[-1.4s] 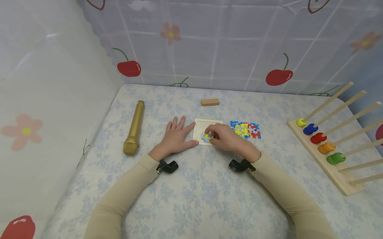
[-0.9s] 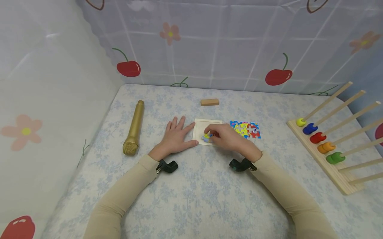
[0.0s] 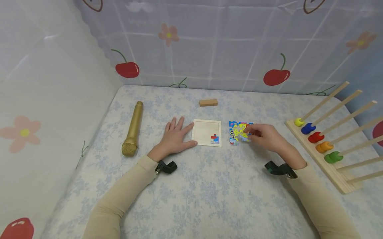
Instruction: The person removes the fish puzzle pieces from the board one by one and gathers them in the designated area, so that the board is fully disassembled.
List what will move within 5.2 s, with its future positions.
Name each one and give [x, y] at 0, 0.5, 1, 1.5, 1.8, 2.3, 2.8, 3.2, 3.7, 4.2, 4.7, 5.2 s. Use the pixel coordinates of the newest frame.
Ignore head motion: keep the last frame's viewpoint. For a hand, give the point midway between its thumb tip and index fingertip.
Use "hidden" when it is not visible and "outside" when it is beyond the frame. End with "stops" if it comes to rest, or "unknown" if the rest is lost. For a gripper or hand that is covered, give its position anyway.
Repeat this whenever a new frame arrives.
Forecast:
right hand: [248, 135] [248, 140] [246, 141] [246, 140] [246, 140] [247, 140] [247, 141] [247, 141] [247, 138] [225, 134] [214, 138] [213, 140]

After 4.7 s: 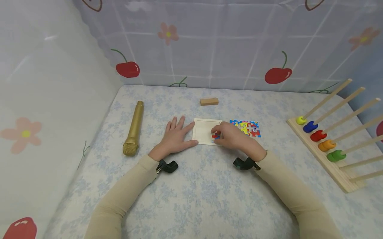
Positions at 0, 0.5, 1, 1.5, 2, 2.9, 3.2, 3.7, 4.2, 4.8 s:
red and blue puzzle piece: [216, 137] [216, 137] [216, 137] [217, 137] [216, 136] [216, 136] [220, 133] [244, 130] [255, 136] [257, 138]
right hand: [215, 138] [214, 139] [215, 140] [215, 140] [215, 139] [215, 137] [219, 134] [242, 132] [255, 138] [259, 138]

